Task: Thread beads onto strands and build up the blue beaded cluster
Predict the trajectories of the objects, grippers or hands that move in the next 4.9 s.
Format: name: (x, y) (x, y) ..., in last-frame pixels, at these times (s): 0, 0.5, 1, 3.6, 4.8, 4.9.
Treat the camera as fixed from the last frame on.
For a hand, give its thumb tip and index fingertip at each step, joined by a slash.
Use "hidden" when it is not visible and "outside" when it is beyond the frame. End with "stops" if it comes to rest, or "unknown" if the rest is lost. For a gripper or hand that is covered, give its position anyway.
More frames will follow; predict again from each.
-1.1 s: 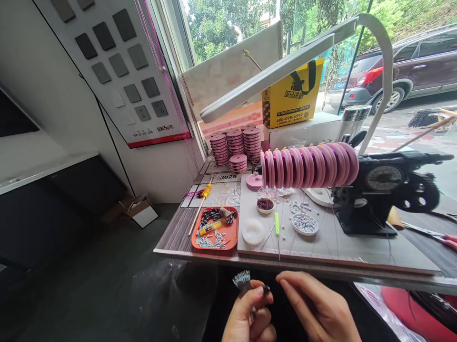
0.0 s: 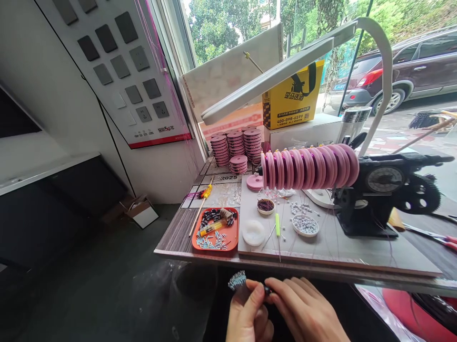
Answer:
blue beaded cluster: (238, 281) (239, 284) (247, 291) hidden (221, 283) (220, 284)
small black bead: (267, 291) (269, 288) (270, 288) hidden (245, 293) (244, 295)
right hand: (280, 296)/(267, 288) (279, 295)/(269, 292) (279, 291)/(272, 294) (309, 337)/(290, 326) unknown

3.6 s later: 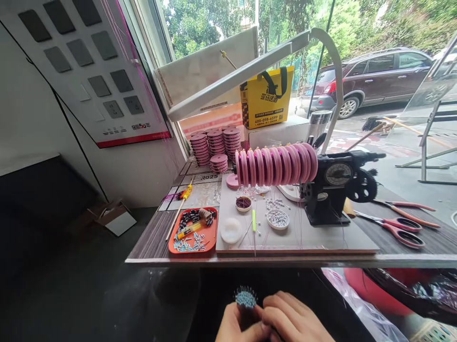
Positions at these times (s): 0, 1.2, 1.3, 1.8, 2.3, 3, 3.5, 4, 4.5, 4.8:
blue beaded cluster: hidden (196, 289) (196, 290) (208, 293) (211, 300) (217, 310) (215, 309) (215, 309) (230, 307) (228, 293)
thin purple strand: hidden hidden (246, 312) (244, 297) hidden hidden (241, 303) (241, 302) hidden hidden
small black bead: hidden (221, 296) (220, 298) (233, 302) (233, 303) (234, 304) (232, 303) (232, 302) (239, 298) (243, 296)

